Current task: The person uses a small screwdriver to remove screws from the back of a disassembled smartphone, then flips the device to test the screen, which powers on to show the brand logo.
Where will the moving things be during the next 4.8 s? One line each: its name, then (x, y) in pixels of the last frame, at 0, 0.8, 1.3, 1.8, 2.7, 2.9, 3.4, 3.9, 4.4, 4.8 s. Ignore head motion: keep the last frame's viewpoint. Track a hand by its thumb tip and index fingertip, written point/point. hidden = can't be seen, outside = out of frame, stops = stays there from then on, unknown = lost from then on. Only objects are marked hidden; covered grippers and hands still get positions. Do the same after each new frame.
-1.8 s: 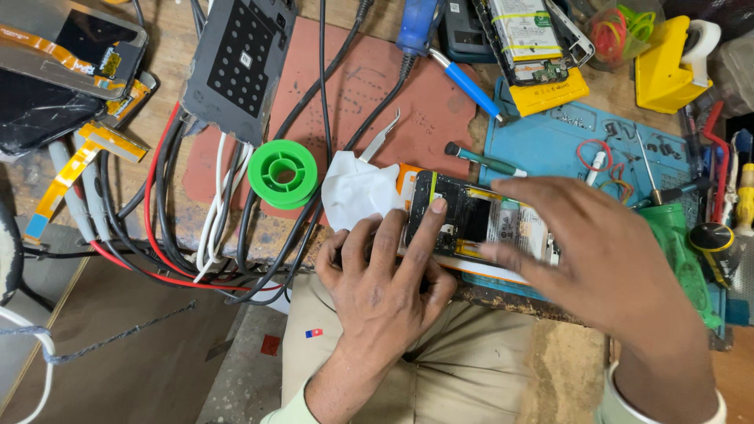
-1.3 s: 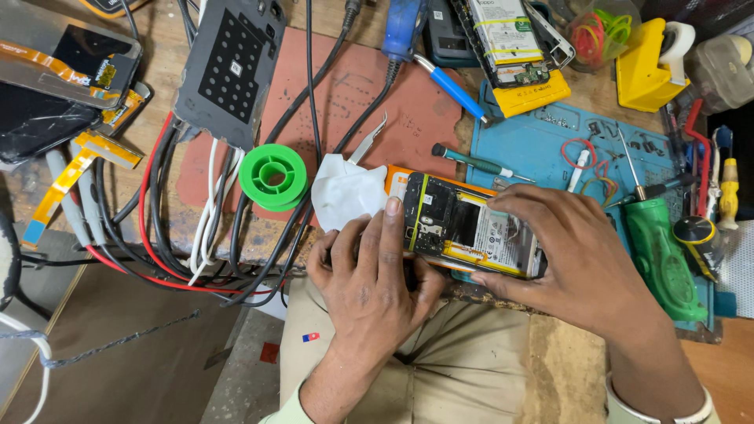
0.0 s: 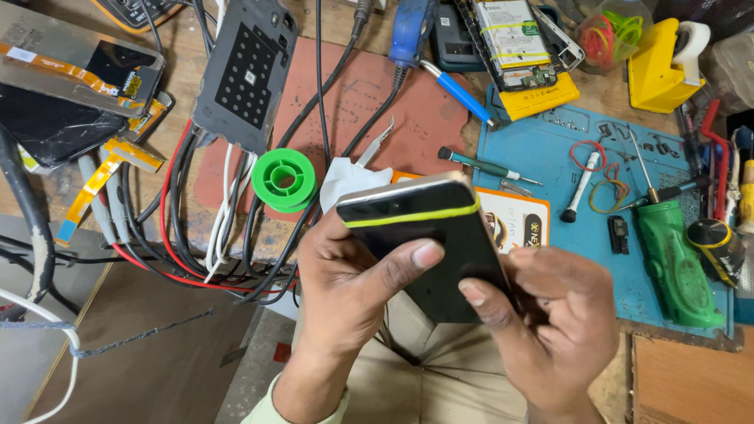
smartphone with yellow rubber band: (430, 250) (420, 276) (455, 186) (481, 34) (459, 34) stops
left hand: (429, 254)/(418, 207) (418, 286)/(404, 239) (460, 191)/(449, 143) outside outside outside outside stops
right hand: (478, 291)/(531, 257) (477, 323)/(511, 298) (512, 229)/(551, 209) (532, 37)/(569, 11) (505, 61)/(528, 39) (505, 56)/(527, 39) (506, 57)/(528, 40) (505, 59)/(529, 42) (507, 63)/(532, 41) (507, 63)/(536, 35)

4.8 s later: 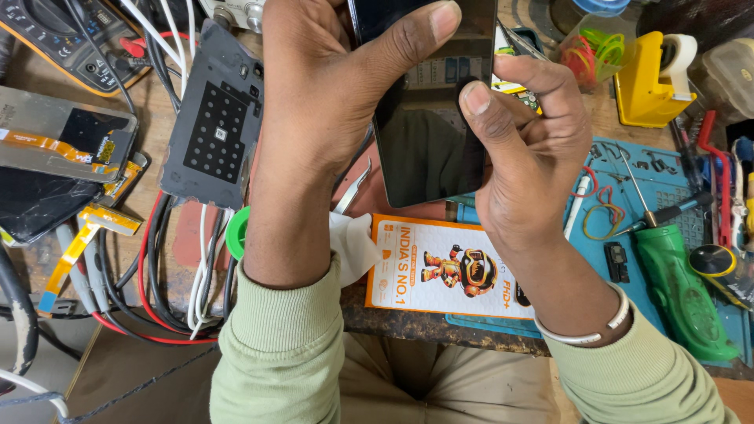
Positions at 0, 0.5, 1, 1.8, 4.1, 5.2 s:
smartphone with yellow rubber band: (429, 82) (429, 84) (428, 83) (430, 82) (461, 59) (415, 90)
right hand: (478, 103)/(505, 74) (477, 101)/(505, 74) (479, 103)/(506, 79) (471, 104)/(501, 62) (503, 69)/(495, 35) (468, 106)/(456, 74)

